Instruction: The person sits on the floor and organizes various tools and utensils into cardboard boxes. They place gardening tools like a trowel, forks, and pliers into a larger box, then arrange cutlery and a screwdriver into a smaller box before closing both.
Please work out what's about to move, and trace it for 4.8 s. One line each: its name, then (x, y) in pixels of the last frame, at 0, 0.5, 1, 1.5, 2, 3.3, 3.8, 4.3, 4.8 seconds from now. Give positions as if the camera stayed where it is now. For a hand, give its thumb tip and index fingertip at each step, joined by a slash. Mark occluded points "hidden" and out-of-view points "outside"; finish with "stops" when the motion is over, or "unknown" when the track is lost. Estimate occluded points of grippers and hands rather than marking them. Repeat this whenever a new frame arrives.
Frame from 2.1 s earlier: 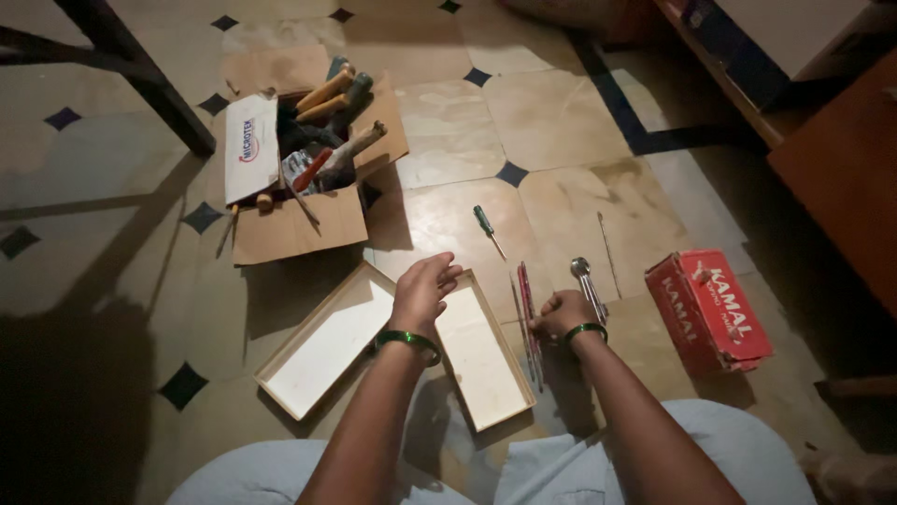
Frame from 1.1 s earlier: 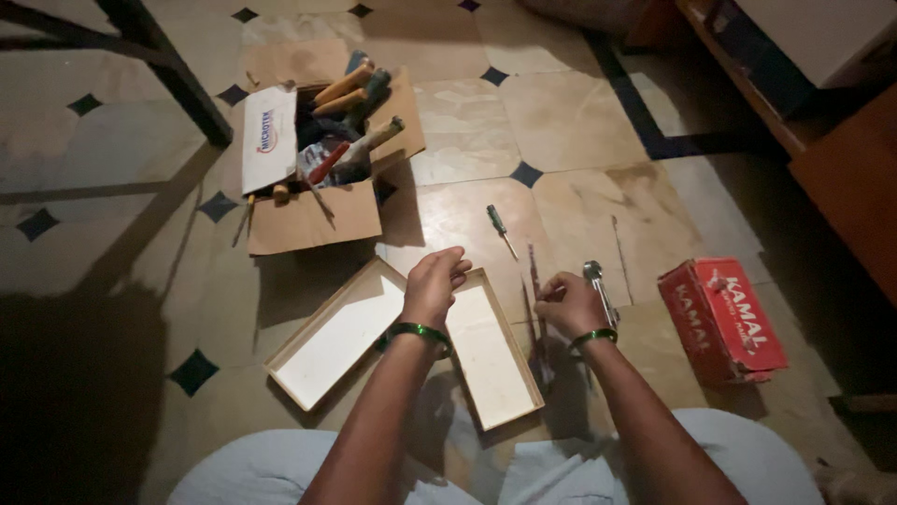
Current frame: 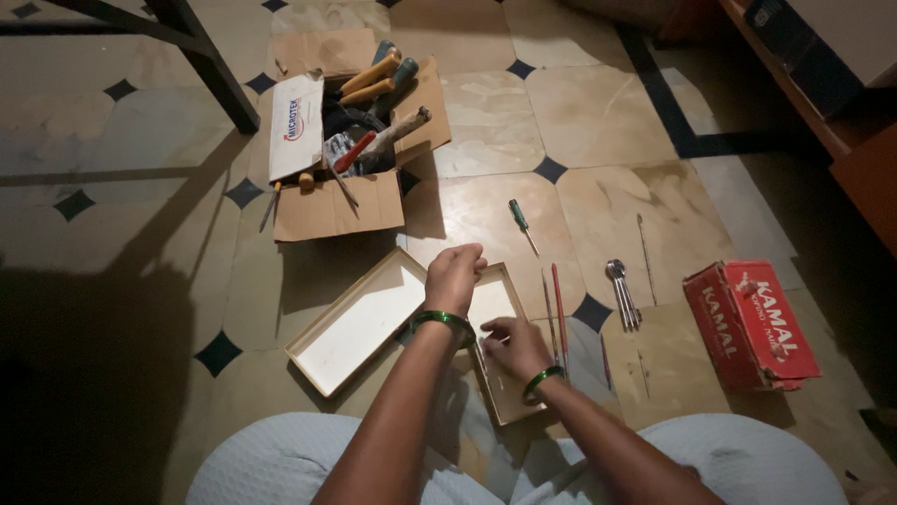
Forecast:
red slender file: (562, 325) (561, 320) (533, 308) (494, 352) (494, 364) stops
thin gray pointed file: (551, 323) (551, 323) (551, 323) (551, 323) (551, 323) (491, 352) (502, 359) stops
green-handled screwdriver: (523, 226) (523, 226) (523, 226) (523, 226) (523, 226) (523, 226) (522, 225) (522, 240) (497, 322)
left hand: (476, 244)/(479, 248) (474, 241)/(478, 241) (474, 239)/(477, 239) (474, 241)/(477, 244) (474, 242)/(476, 244) (474, 238)/(475, 241) (472, 233)/(475, 235) stops
right hand: (486, 340)/(485, 327) (560, 325)/(571, 322) (531, 318)/(541, 310) (487, 337)/(494, 333) (524, 309)/(523, 302) (492, 354)/(493, 340) (534, 261)/(537, 256) (538, 268)/(543, 264) (509, 336)/(511, 337)

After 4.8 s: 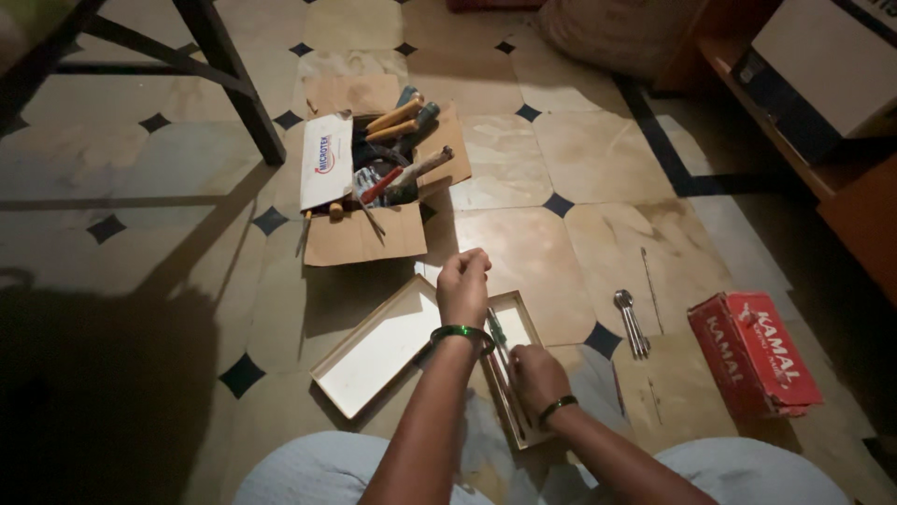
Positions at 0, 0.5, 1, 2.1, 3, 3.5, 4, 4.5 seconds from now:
small metal bit: (655, 401) (655, 401) (649, 398) (533, 387) (514, 381) hidden hidden hidden
bunch of small steel wrenches: (631, 323) (631, 323) (631, 323) (631, 323) (631, 323) (623, 312) (577, 331) (511, 327)
right hand: (514, 360)/(516, 361) (628, 331)/(630, 322) (649, 397)/(672, 386) (533, 383)/(544, 369) (625, 315)/(630, 307) (615, 323)/(631, 329) (579, 334)/(583, 338) (514, 340)/(518, 338)

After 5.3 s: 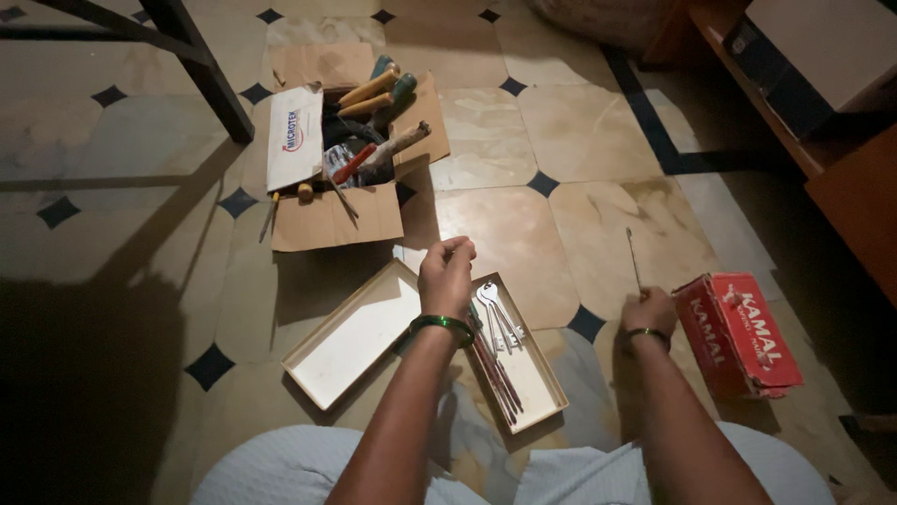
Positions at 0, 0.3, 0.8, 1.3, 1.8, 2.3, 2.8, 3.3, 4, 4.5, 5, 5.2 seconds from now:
long thin metal rod: (636, 269) (637, 272) (509, 332) (508, 345) (508, 364) (508, 364) hidden hidden hidden hidden hidden hidden
shallow tan box lid: (355, 334) (355, 334) (355, 334) (355, 334) (362, 345) (461, 315) (523, 344) (513, 353) (501, 352) (476, 260) (450, 233) (458, 221)
shallow tan box base: (512, 352) (512, 352) (512, 352) (512, 352) (512, 352) (512, 352) (512, 352) (512, 352) (499, 368) (477, 276) (450, 245) (459, 233)
red KAMAL cardboard box: (736, 335) (736, 335) (736, 335) (736, 335) (736, 335) (736, 335) (736, 335) (736, 335) (736, 335) (736, 335) (712, 331) (724, 339)
left hand: (467, 243)/(468, 241) (469, 241)/(468, 238) (468, 244)/(469, 243) (472, 250)/(467, 247) (401, 325)/(400, 331) (460, 294)/(449, 290) (475, 306)/(472, 326) (481, 324)/(462, 333) (480, 346)/(456, 350) (474, 312)/(421, 287) (462, 311)/(451, 301) (469, 299)/(456, 277)
right hand: (632, 294)/(641, 290) (638, 299)/(643, 301) (533, 379)/(540, 376) (523, 383)/(528, 379) (535, 368)/(546, 367) (523, 346)/(541, 306) (511, 384)/(543, 297) (489, 394)/(508, 329) (492, 391)/(536, 337) (512, 355)/(547, 309) (691, 311)/(733, 288) (718, 357)/(754, 344)

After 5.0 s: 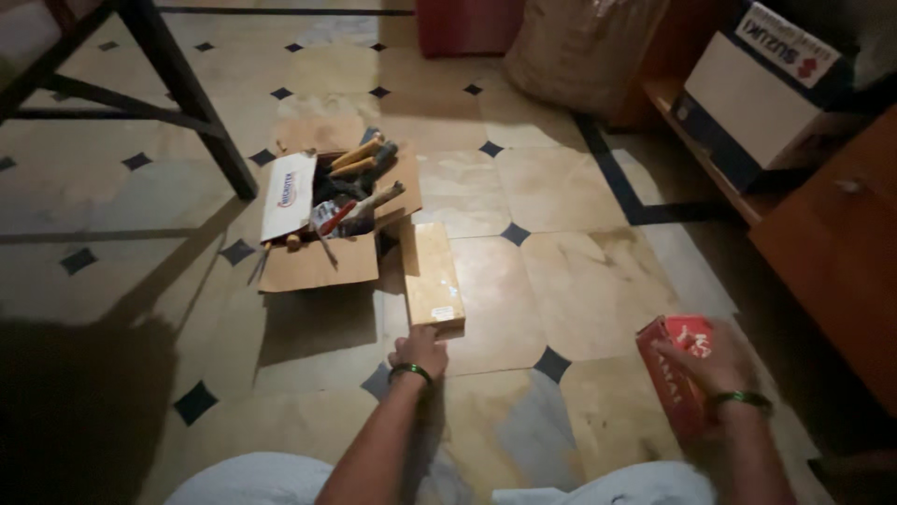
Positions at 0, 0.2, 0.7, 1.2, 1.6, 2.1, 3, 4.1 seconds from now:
shallow tan box lid: (433, 274) (442, 263) (438, 247) stops
shallow tan box base: (433, 285) (442, 274) (437, 258) stops
red KAMAL cardboard box: (687, 376) (704, 385) (596, 368) (526, 385) (523, 382) (534, 388) (532, 385) (487, 365)
left hand: (444, 347)/(435, 338) (450, 336)/(440, 315) (496, 334)/(494, 311) (491, 445)/(505, 390) (494, 430)/(506, 387) (499, 414)/(504, 388) (496, 387)/(508, 357) (445, 367)/(436, 337)
right hand: (655, 353)/(697, 333) (687, 401)/(725, 389) (597, 403)/(623, 362) (519, 392)/(558, 367) (510, 394)/(552, 346) (603, 341)/(611, 319) (568, 409)/(575, 386) (538, 359)/(549, 327)

